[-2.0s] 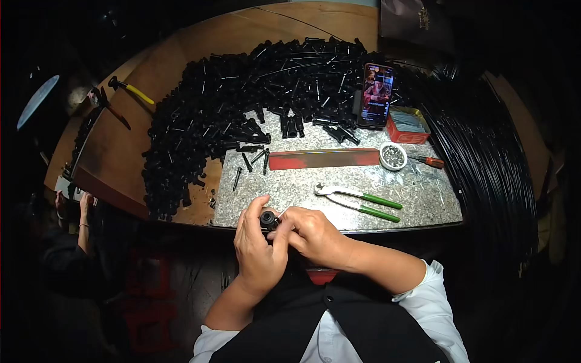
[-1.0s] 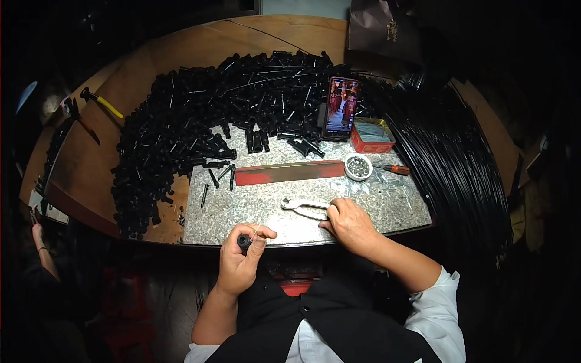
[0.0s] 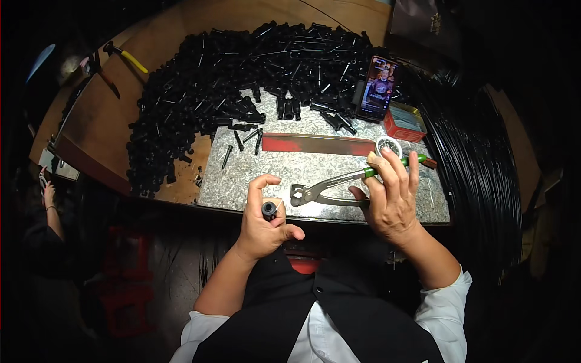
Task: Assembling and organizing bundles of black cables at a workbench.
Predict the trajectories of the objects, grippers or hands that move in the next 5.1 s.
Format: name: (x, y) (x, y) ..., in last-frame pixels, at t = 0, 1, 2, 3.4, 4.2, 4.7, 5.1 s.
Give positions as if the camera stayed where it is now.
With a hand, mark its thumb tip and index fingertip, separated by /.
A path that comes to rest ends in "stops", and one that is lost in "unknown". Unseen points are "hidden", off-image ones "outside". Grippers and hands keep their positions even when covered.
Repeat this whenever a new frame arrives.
green-handled pincers: (343, 188) (335, 206) (334, 214) (316, 244) (325, 243) (328, 236) (322, 237)
black rib bundle with plastic hub: (269, 210) (275, 214) (274, 218) (266, 223) (277, 225) (285, 224) (280, 223)
left hand: (304, 235)/(275, 180) (314, 222)/(296, 199) (313, 231)/(294, 204) (288, 252)/(282, 210) (305, 259)/(299, 224) (312, 257)/(304, 214) (308, 255)/(299, 211)
right hand: (357, 187)/(369, 179) (348, 211)/(362, 200) (345, 221)/(361, 210) (340, 258)/(344, 261) (349, 272)/(346, 243) (362, 252)/(336, 228) (343, 256)/(330, 240)

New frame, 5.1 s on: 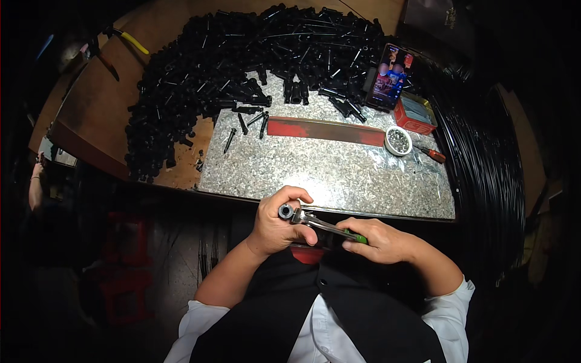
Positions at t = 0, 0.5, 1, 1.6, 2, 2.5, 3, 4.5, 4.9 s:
green-handled pincers: (329, 228) (333, 218) (392, 134) (375, 130) (376, 133) (350, 204) (356, 201) (327, 203) (327, 208)
black rib bundle with plastic hub: (286, 211) (285, 210) (275, 208) (279, 215) (284, 213) (301, 215) (302, 215) (291, 215) (288, 216)
left hand: (314, 247)/(306, 199) (321, 240)/(300, 188) (317, 228)/(289, 181) (315, 240)/(290, 182) (320, 234)/(292, 181) (337, 239)/(309, 182) (340, 240)/(313, 182) (318, 249)/(295, 179) (317, 250)/(292, 179)
right hand: (349, 248)/(336, 231) (351, 232)/(356, 224) (408, 152)/(412, 149) (395, 142)/(397, 140) (367, 157)/(368, 160) (316, 218)/(315, 215) (317, 215)/(316, 211) (301, 219)/(300, 209) (298, 219)/(298, 213)

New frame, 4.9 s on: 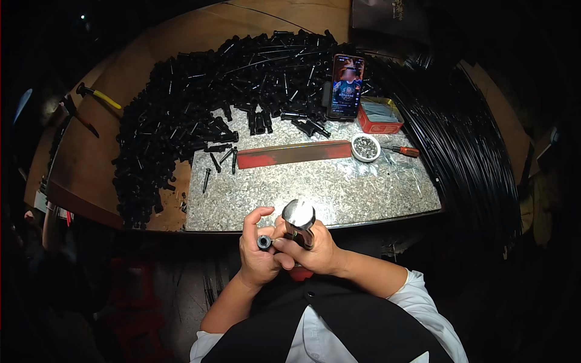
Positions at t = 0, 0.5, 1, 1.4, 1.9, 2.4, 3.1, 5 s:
green-handled pincers: (300, 229) (277, 254) (273, 200) (289, 240) (293, 238) (296, 237) (304, 242) (340, 192)
black rib bundle with plastic hub: (264, 242) (256, 244) (230, 241) (233, 242) (239, 241) (245, 240) (246, 243) hidden
left hand: (294, 269)/(264, 208) (291, 251)/(262, 212) (259, 258)/(234, 208) (262, 251)/(243, 218) (279, 248)/(255, 220) (284, 249)/(263, 222) (283, 266)/(266, 222) (180, 245)/(183, 247)
right hand: (276, 243)/(275, 237) (272, 249)/(273, 240) (275, 248)/(281, 230) (326, 246)/(297, 221) (323, 234)/(302, 217) (333, 228)/(307, 213) (336, 239)/(308, 219) (451, 146)/(453, 140)

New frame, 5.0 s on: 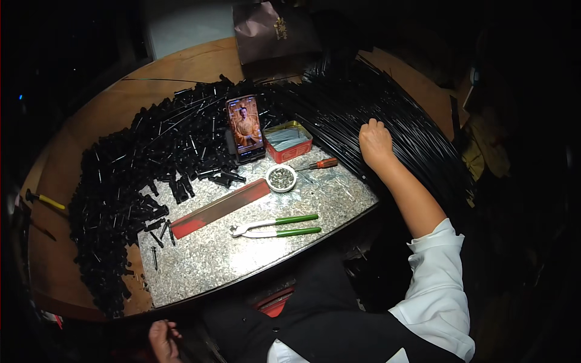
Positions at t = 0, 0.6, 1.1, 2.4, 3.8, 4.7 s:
bundle of thin black hinged ribs: hidden hidden (360, 116) (399, 62) (438, 51) (314, 61)
left hand: (159, 321)/(163, 322) (179, 316)/(170, 315) (183, 317)/(178, 316) (194, 318)/(184, 312) (202, 314)/(193, 303) (212, 274)/(184, 244)
right hand: (368, 139)/(369, 132) (365, 132)/(369, 126) (365, 116)/(374, 118) (424, 63)/(424, 64) (459, 60)/(456, 60) (355, 83)/(357, 85)

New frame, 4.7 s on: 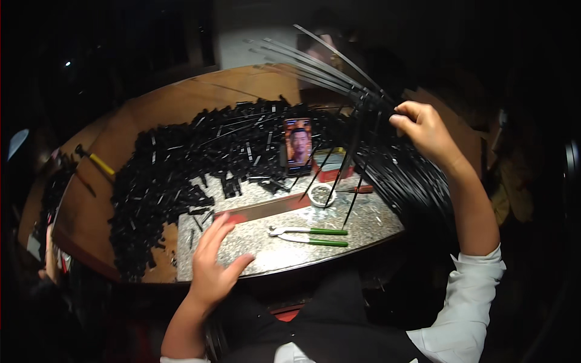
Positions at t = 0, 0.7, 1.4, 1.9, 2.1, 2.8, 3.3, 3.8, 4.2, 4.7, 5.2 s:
green-handled pincers: (307, 236) (307, 236) (307, 236) (307, 236) (307, 236) (307, 236) (311, 231) (320, 223) stops
bundle of thin black hinged ribs: (363, 98) (213, 194) (231, 172) (250, 264) (254, 263) (262, 247) (264, 242) stops
left hand: (247, 257)/(232, 225) (223, 189)/(209, 174) (227, 142)/(229, 136) (253, 291)/(264, 262) (269, 298)/(271, 260) (281, 283)/(275, 250) (286, 285)/(275, 247) (288, 281)/(275, 244) (269, 270)/(275, 242) unknown
right hand: (393, 119)/(396, 122) (262, 231)/(264, 217) (286, 248)/(287, 260) (282, 291)/(281, 292) (282, 286)/(277, 280) (314, 287)/(309, 280) (331, 242)/(328, 226) (346, 179)/(347, 173) (340, 164)/(339, 161) (341, 161)/(340, 162) (344, 159)/(343, 159)

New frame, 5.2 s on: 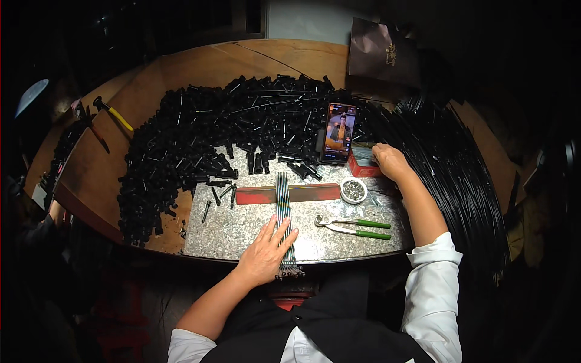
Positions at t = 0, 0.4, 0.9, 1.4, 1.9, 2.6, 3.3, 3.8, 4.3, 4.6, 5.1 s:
left hand: (299, 271)/(294, 232) (288, 262)/(294, 231) (299, 270)/(294, 230) stops
right hand: (379, 156)/(377, 156) (341, 168)/(336, 163) (313, 181)/(305, 176) (313, 181)/(307, 176) (314, 183)/(307, 176) (315, 182)/(306, 175) (309, 179)/(298, 174) (305, 179)/(295, 174) (310, 173)/(305, 167) (374, 152)/(373, 150) (375, 158)/(374, 158)

